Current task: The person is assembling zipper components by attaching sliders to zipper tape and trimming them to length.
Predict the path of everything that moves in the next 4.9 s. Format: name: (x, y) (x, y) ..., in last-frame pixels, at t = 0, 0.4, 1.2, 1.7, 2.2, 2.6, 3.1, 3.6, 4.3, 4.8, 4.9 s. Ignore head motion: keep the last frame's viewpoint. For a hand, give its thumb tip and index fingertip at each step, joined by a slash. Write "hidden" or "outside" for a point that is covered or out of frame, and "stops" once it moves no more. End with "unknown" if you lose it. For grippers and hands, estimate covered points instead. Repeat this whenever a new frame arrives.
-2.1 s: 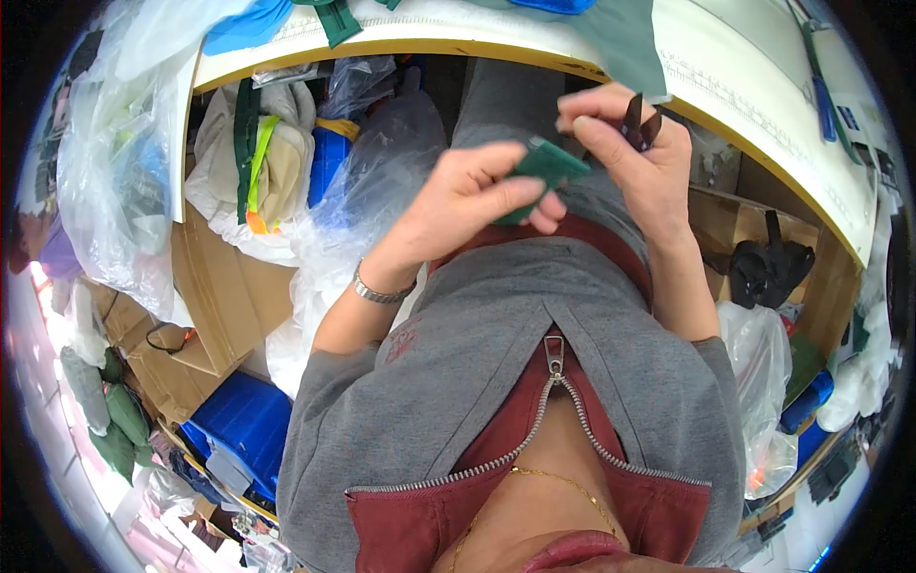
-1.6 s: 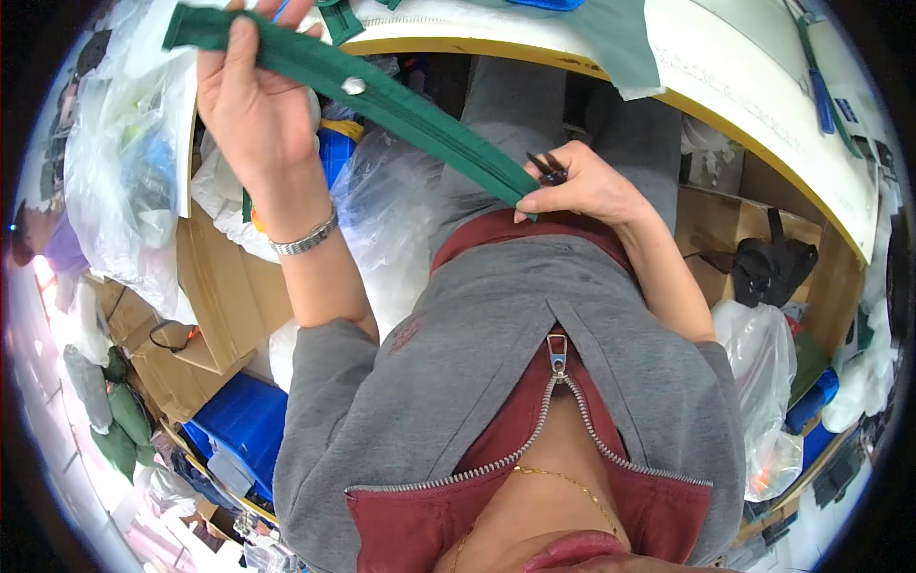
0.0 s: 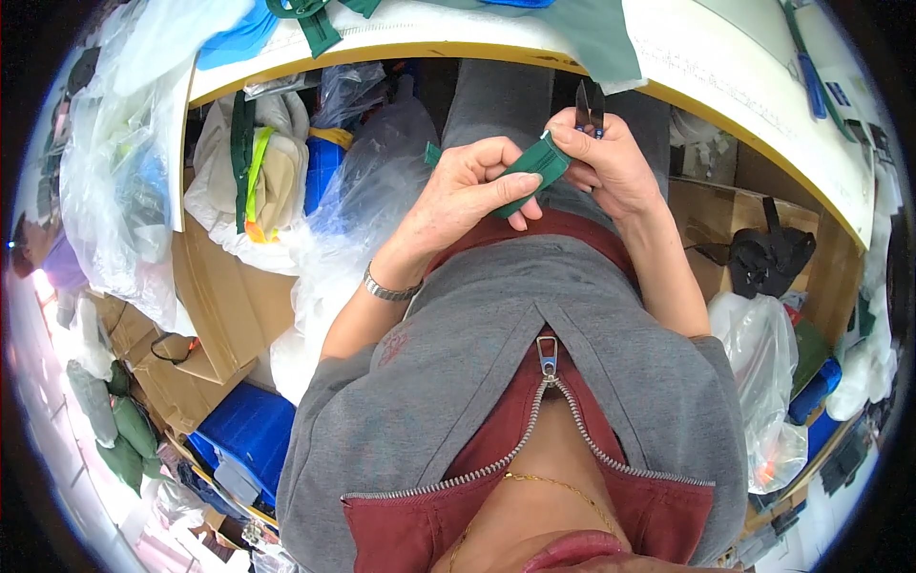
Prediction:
green zipper: (532, 169) (533, 170) (505, 143) (499, 170) (507, 174) (443, 139) (444, 119) (455, 123) (520, 110) (522, 109) (533, 117)
black thread snips: (590, 112) (580, 110) (555, 120) (542, 144) (548, 165) (584, 178) (640, 144) (655, 141) (722, 149) stops
left hand: (534, 178)/(530, 186) (530, 176)/(533, 178) (491, 133)/(490, 130) (468, 125)/(474, 144) (425, 112)/(433, 109) (299, 103)/(308, 98) (266, 127)/(273, 122) (279, 134)/(284, 129) (348, 138)/(355, 119) (358, 126)/(365, 116) (360, 120)/(370, 110)
right hand: (558, 127)/(549, 139) (554, 121)/(544, 139) (516, 145)/(517, 142) (504, 178)/(511, 177) (523, 203)/(533, 200) (571, 221)/(570, 197) (606, 150)/(599, 156) (625, 136)/(617, 139) (687, 145)/(684, 123) (688, 140)/(686, 131) (696, 143)/(691, 132)

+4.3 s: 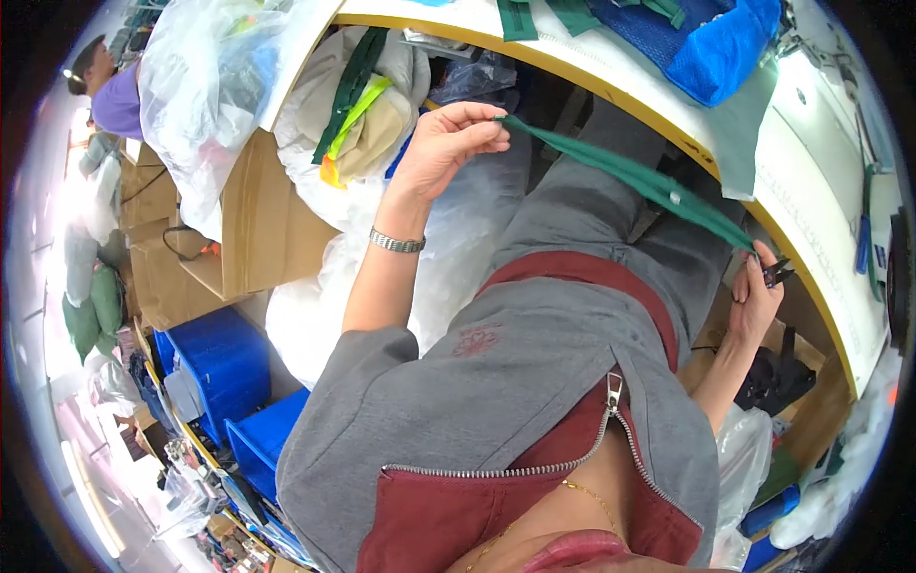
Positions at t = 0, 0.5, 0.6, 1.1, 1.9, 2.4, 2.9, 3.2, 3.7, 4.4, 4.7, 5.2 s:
green zipper: (634, 175) (635, 174) (641, 185) (636, 191) (729, 194) (817, 234) stops
green zipper: hidden hidden hidden hidden hidden hidden hidden hidden outside (660, 214) (664, 213) (681, 199)
black thread snips: (774, 272) (773, 271) (777, 275) (774, 281) (841, 304) (864, 355) (858, 343) (850, 272) (798, 227) (748, 201) (754, 205) (746, 208)
left hand: (490, 127)/(501, 114) (501, 121)/(508, 116) (504, 118)/(513, 112) (480, 105)/(487, 107) (578, 84)/(579, 83) (753, 106)/(754, 91) (620, 73)/(616, 74) (509, 28)/(503, 17) outside (663, 212)/(653, 218) (661, 215)/(653, 220) (669, 203)/(685, 176)
right hand: (749, 259)/(753, 240) (751, 255)/(751, 247) (756, 260)/(755, 249) (758, 264)/(749, 257) (834, 282)/(828, 276) (865, 341)/(864, 333) (857, 317)/(855, 308) (843, 246)/(842, 234) (767, 197)/(764, 184) (714, 187)/(700, 194) (730, 193)/(709, 198) (722, 195)/(705, 198)

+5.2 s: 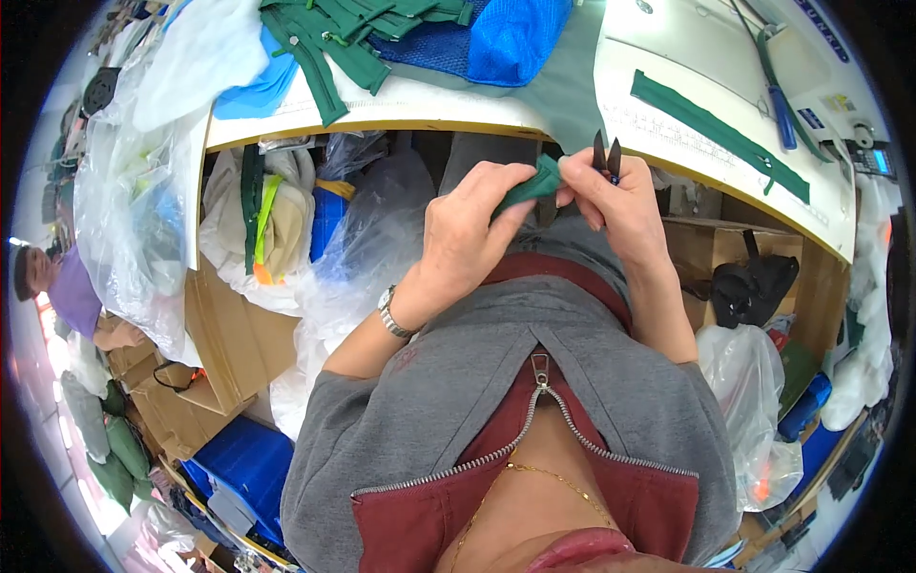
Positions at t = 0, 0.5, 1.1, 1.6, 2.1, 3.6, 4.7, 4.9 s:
green zipper: (532, 189) (529, 207) (528, 222) (522, 225) (525, 227) (513, 212) (507, 221) (501, 226)
black thread snips: (607, 162) (605, 166) (592, 174) (589, 178) (580, 171) (541, 213) (534, 211) (547, 213)
small white label: (546, 165) (548, 170) (543, 183) (534, 186) (540, 188) hidden hidden hidden
left hand: (525, 197)/(526, 166) (527, 201)/(550, 214) (530, 206)/(534, 195) (518, 204)/(521, 196) (524, 203)/(524, 197) (489, 192)/(471, 179) (493, 199)/(474, 192) (493, 203)/(474, 194)
right hand: (572, 165)/(561, 173) (564, 181)/(559, 183) (562, 190)/(554, 199) (550, 196)/(548, 200) (553, 186)/(539, 187) (536, 222)/(550, 205) (520, 217)/(537, 211) (522, 218)/(535, 212)

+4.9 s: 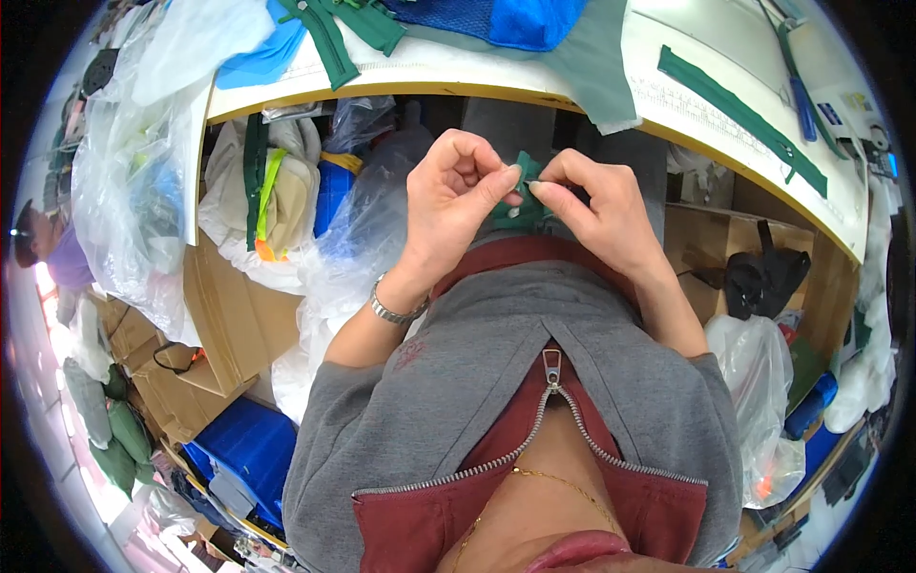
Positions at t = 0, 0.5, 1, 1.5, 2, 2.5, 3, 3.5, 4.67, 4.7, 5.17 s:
green zipper: (521, 198) (518, 190) (519, 190) (513, 199) (527, 192) (538, 203) (545, 198) (544, 205) (549, 170) stops
black thread snips: (570, 186) (553, 180) (550, 180) (555, 189) (566, 172) (571, 191) (587, 181) (567, 181) (562, 191) (560, 191) (546, 192)
small white label: hidden hidden hidden hidden hidden hidden (541, 158) (534, 163) (520, 171) stops
left hand: (514, 172)/(494, 161) (502, 171)/(484, 157) (502, 172)/(486, 164) (500, 176)/(488, 169) (512, 178)/(508, 159) (515, 188)/(520, 173) (522, 190)/(517, 180) (516, 192)/(514, 187) (513, 196)/(508, 194) stops
right hand: (544, 190)/(556, 184) (540, 190)/(555, 175) (540, 190)/(556, 179) (538, 192)/(545, 183) (533, 178)/(535, 182) (542, 196)/(546, 185) (553, 185)/(560, 184) (545, 183)/(551, 185) (562, 207)/(573, 170) (562, 207)/(571, 174) (557, 207)/(565, 184)

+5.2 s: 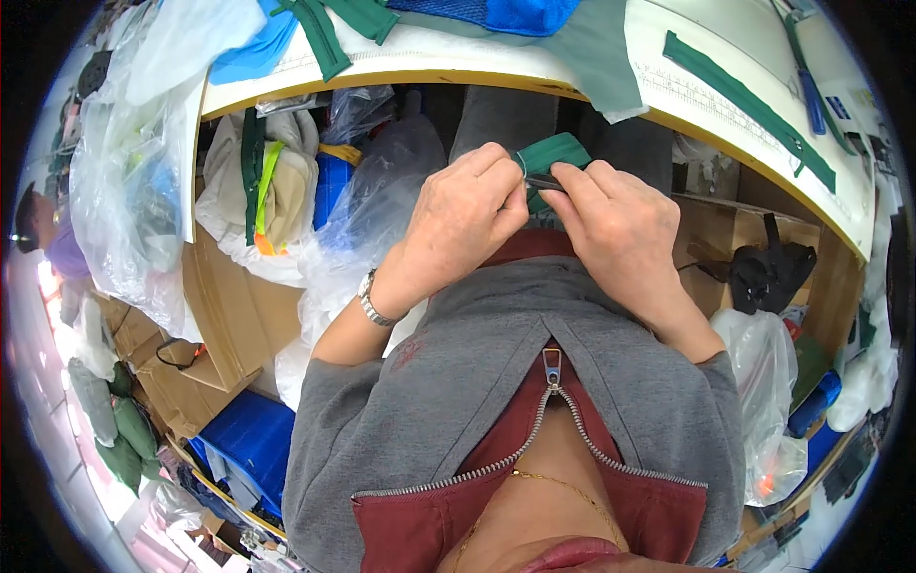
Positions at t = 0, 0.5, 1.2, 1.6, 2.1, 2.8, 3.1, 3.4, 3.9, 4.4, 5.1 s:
green zipper: (552, 163) (548, 168) (554, 203) (548, 179) (550, 178) (546, 177) (551, 207) (564, 200) (556, 188) (585, 290) (703, 267)
black thread snips: (547, 182) (542, 183) (590, 192) (591, 170) (595, 198) (554, 190) (579, 180) (599, 187) (595, 182) (631, 278) (736, 278)
small white label: (521, 165) (527, 174) (536, 187) (528, 167) (519, 166) (526, 187) (522, 183) (465, 148) (508, 156) (592, 241) hidden
left hand: (517, 192)/(509, 188) (511, 196)/(505, 193) (524, 194)/(515, 193) (523, 189)/(515, 188) (512, 183)/(503, 189) (526, 201)/(511, 206) (514, 200)/(508, 205) (458, 155)/(463, 164) (495, 160)/(498, 165) (588, 226)/(581, 229) (740, 229)/(742, 231)
right hand: (558, 198)/(566, 174) (549, 194)/(566, 190) (558, 211)/(564, 223) (569, 189)/(583, 148) (573, 201)/(596, 177) (552, 199)/(574, 194) (558, 192)/(559, 191) (560, 203)/(576, 214) (558, 192)/(575, 202) (607, 301)/(606, 285) (715, 271)/(706, 272)

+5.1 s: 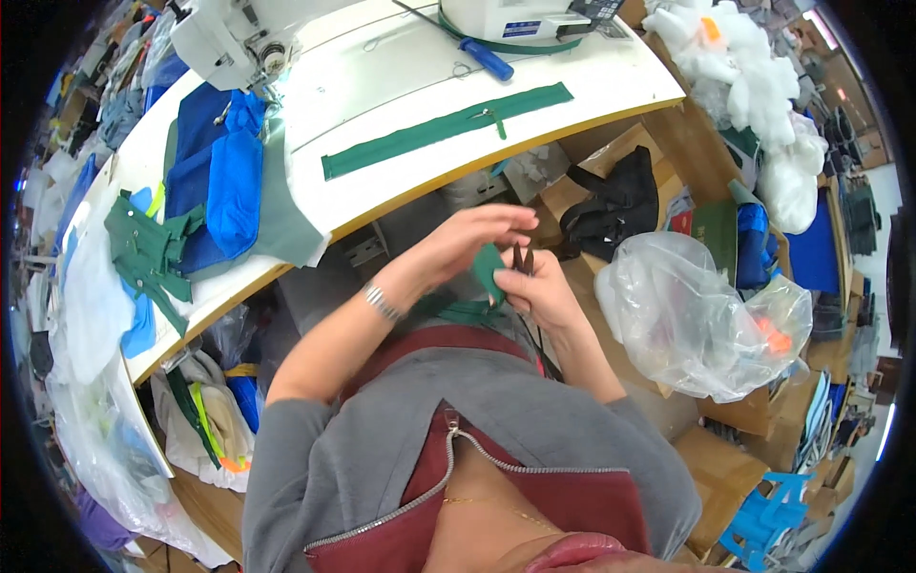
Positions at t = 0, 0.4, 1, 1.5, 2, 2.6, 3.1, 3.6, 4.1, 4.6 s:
green zipper: (484, 284) (414, 247) (361, 276) (241, 337) (264, 373) (308, 344) (314, 345) (238, 398) (180, 409) (164, 423)
black thread snips: (522, 264) (480, 208) (476, 213) (383, 315) (385, 290) (390, 271) (384, 266) (376, 264) (352, 272) (223, 283)
left hand: (508, 220)/(524, 215) (415, 223)/(444, 205) (400, 262)/(395, 259) (224, 271)/(223, 245) (230, 345)/(236, 335) (346, 320)/(349, 324) (361, 333)/(367, 336) (266, 394)/(273, 388) (187, 407)/(180, 403) (230, 343)/(231, 344)
right hand: (496, 278)/(492, 284) (447, 215)/(444, 218) (447, 210)/(435, 213) (380, 353)/(360, 337) (376, 321)/(349, 314) (364, 264)/(358, 281) (360, 275)/(367, 279) (355, 281)/(355, 283) (343, 289)/(346, 291) (226, 279)/(211, 279)

